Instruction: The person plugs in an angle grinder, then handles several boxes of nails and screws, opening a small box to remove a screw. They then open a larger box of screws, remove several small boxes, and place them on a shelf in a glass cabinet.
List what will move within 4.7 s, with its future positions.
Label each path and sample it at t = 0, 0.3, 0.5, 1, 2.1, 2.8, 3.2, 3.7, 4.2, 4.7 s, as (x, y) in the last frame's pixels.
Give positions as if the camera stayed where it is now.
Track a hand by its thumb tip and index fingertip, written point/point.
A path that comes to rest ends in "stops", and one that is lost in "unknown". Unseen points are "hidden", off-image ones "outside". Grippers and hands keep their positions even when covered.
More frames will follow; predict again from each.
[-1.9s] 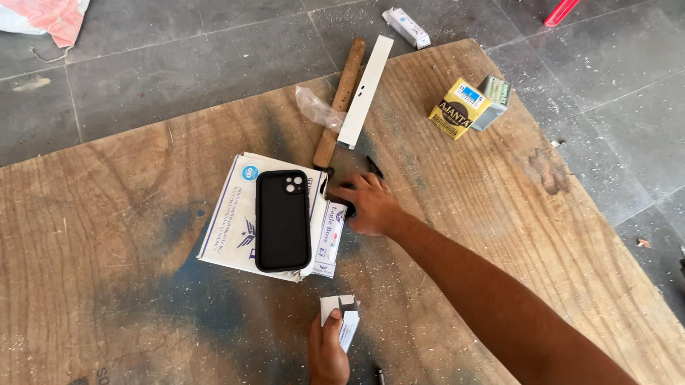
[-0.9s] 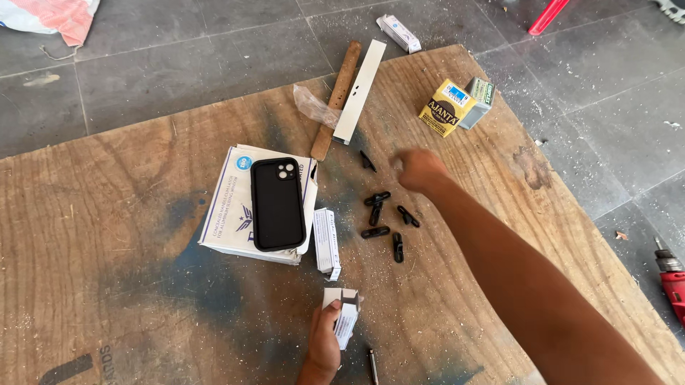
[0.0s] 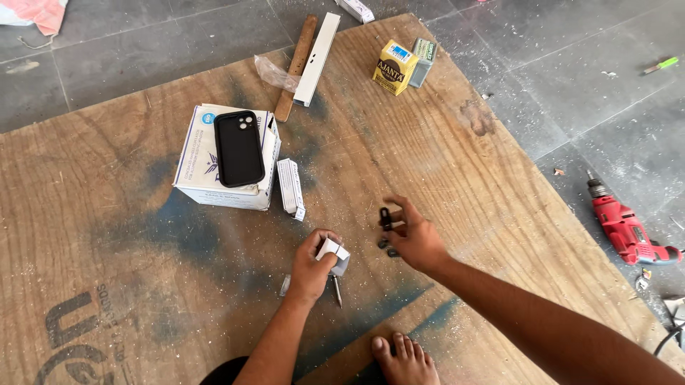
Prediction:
small white Eagle Boss carton: (333, 257) (329, 256) (324, 256) (327, 253) (323, 254) (322, 255) (322, 257) (321, 256) (317, 254) (322, 255)
black metal latch piece: (385, 219) (356, 233) (344, 244) hidden hidden hidden hidden hidden hidden hidden
black metal latch piece: (417, 255) (417, 255) (417, 255) (417, 255) (401, 273) (343, 256) (347, 259) hidden hidden hidden
black metal latch piece: (348, 179) (348, 179) (348, 179) (348, 179) (348, 179) (348, 179) (348, 179) (348, 179) (348, 179) (364, 250)
black metal latch piece: (349, 149) (349, 149) (349, 149) (392, 241) hidden hidden hidden hidden hidden hidden
left hand: (331, 255)/(336, 243) (335, 245)/(330, 245) (332, 243)/(330, 246) (328, 241)/(326, 244) (321, 238)/(321, 242) (318, 236)/(320, 242) (318, 237)/(320, 242) (318, 236)/(319, 242) (318, 236)/(312, 236) (320, 251)/(318, 244)
right hand: (388, 235)/(385, 207) (354, 252)/(357, 219) (346, 260)/(350, 225) (395, 236)/(390, 224) (399, 269)/(395, 257) (341, 247)/(343, 230) (337, 253)/(334, 238) (340, 248)/(337, 243) (356, 300)/(343, 282) (366, 263)/(358, 243)

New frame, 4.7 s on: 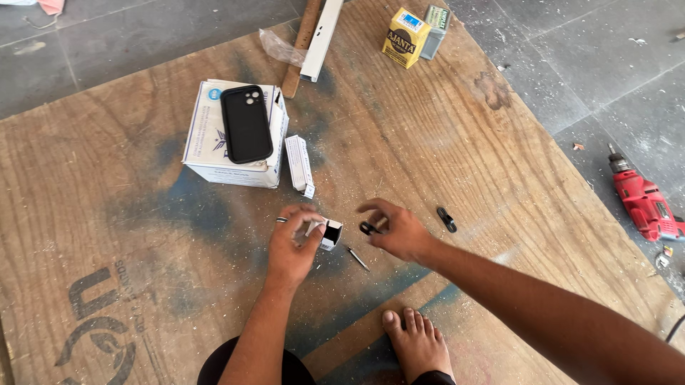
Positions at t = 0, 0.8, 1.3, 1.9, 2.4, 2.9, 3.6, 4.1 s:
small white Eagle Boss carton: (326, 233) (331, 238) (329, 231) (326, 233) (324, 231) (330, 238) stops
black metal latch piece: (446, 219) (446, 219) (446, 219) (405, 213) (323, 237) hidden hidden hidden
black metal latch piece: (429, 247) (429, 247) (429, 247) hidden hidden (423, 225) (355, 230) (343, 238)
black metal latch piece: (369, 229) (341, 232) hidden hidden hidden hidden hidden hidden
left hand: (324, 229)/(322, 222) (316, 236)/(330, 223) (316, 232)/(328, 221) (337, 248)/(327, 219) (336, 249)/(328, 219) (336, 252)/(330, 225) (342, 253)/(336, 227) (343, 252)/(336, 228)
right hand: (371, 240)/(363, 220) (340, 222)/(343, 218) (368, 196)/(366, 193) (396, 225)/(395, 211) (396, 202)/(397, 193) (434, 232)/(432, 224) (364, 221)/(359, 212) (348, 238)/(347, 234)

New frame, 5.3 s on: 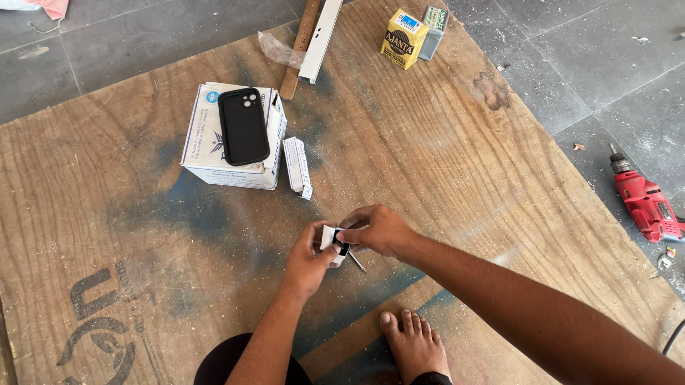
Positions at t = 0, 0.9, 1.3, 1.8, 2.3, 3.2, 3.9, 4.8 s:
small white Eagle Boss carton: (334, 245) (331, 244) (332, 245) (334, 230) (330, 219) stops
left hand: (335, 248)/(331, 227) (334, 245)/(330, 235) (331, 246)/(332, 233) (326, 233)/(325, 220) (330, 220)/(322, 206) (359, 225)/(333, 198) (356, 224)/(333, 200) (346, 214)/(337, 195)
right hand: (341, 237)/(346, 230) (340, 244)/(346, 232) (340, 238)/(348, 233) (349, 228)/(349, 222) (342, 213)/(339, 205) (344, 210)/(340, 199) (346, 210)/(348, 205) (356, 219)/(349, 198)

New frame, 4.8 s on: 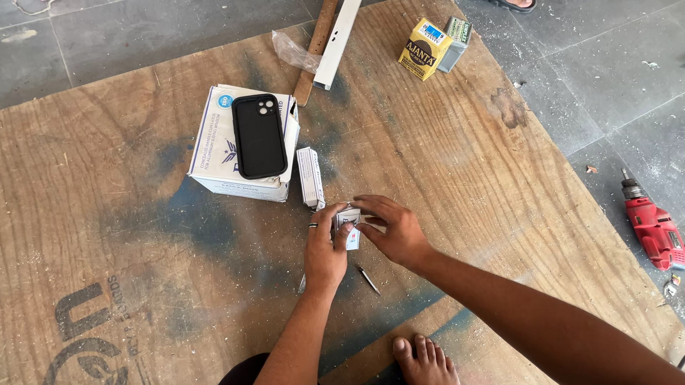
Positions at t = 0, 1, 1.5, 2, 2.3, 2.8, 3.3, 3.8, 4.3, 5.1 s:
small white Eagle Boss carton: (348, 228) (367, 276) (389, 245) (408, 224) (408, 224) (408, 224) (408, 224) (408, 224) (413, 220) (412, 230)
small white carton with open flap: (310, 178) (310, 178) (310, 178) (310, 178) (310, 178) (344, 154) (413, 152) (521, 123) stops
large white Eagle Boss box: (244, 142) (244, 142) (244, 142) (244, 142) (244, 142) (282, 117) (335, 198) (323, 204) (327, 229) (316, 229)
black phone case: (259, 136) (259, 136) (259, 136) (211, 149) (104, 196) (106, 226) stops
left hand: (352, 222)/(341, 202) (348, 233)/(345, 231) (320, 211)/(293, 192) (243, 186)/(205, 162) (166, 201)/(72, 192) (296, 155)/(239, 99) (309, 243)/(298, 176) (216, 164)/(173, 163) (283, 212)/(230, 187) (281, 208)/(231, 181)
right hand: (361, 226)/(353, 205) (375, 300)/(354, 228) (367, 270)/(375, 195) (349, 185)/(362, 148) (347, 183)/(353, 147) (337, 225)/(324, 188) (411, 168)/(417, 158) (383, 196)/(396, 168) (381, 206)/(391, 177) (345, 239)/(330, 225)

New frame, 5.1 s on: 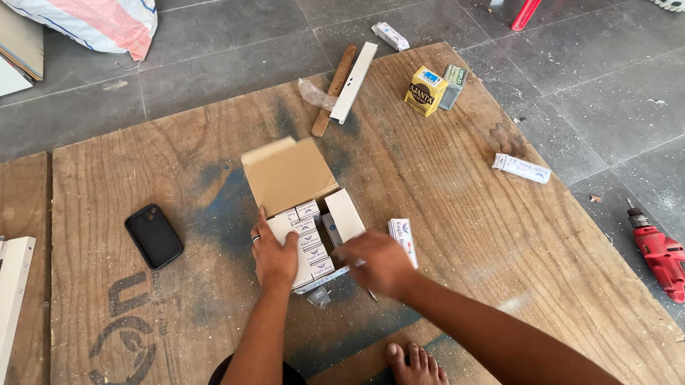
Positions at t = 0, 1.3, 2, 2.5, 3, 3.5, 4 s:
small white Eagle Boss carton: (332, 230) (323, 227) (326, 227) (320, 226) (329, 212) (325, 211) hidden
left hand: (295, 233)/(256, 208) (291, 231)/(254, 210) (291, 233)/(253, 212) (292, 233)/(254, 212) (290, 234)/(252, 213) (289, 232)/(244, 215) (270, 227)/(265, 218)
right hand: (345, 261)/(333, 248) (332, 243)/(335, 210) (324, 238)/(333, 210) (329, 232)/(327, 212) (336, 215)/(337, 199) (344, 194)/(341, 174) (346, 237)/(340, 213)

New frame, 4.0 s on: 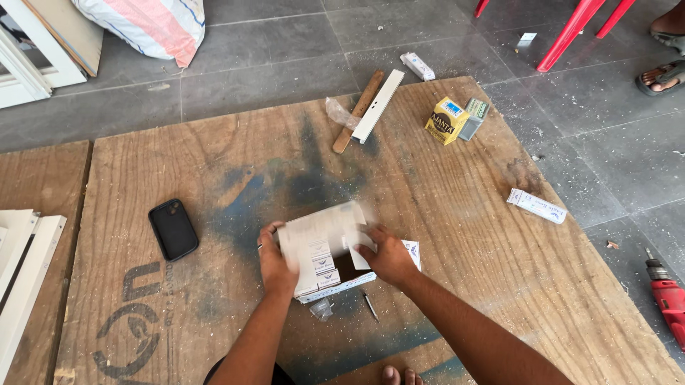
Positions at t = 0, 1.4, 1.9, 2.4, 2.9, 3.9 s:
small white Eagle Boss carton: (411, 256) (411, 256) (411, 256) (417, 258) (441, 232) (440, 235)
large white Eagle Boss box: (330, 255) (336, 248) (340, 248) (335, 240) (337, 238) (341, 238)
left hand: (288, 235)/(284, 225) (318, 286)/(311, 271) (328, 284)/(310, 275) (315, 263)/(295, 255) (319, 258)/(297, 249) (323, 253)/(302, 238)
right hand: (361, 251)/(358, 227) (369, 274)/(365, 260) (373, 278)/(371, 268) (405, 261)/(432, 238) (422, 262)/(435, 238) (441, 246)/(442, 231)

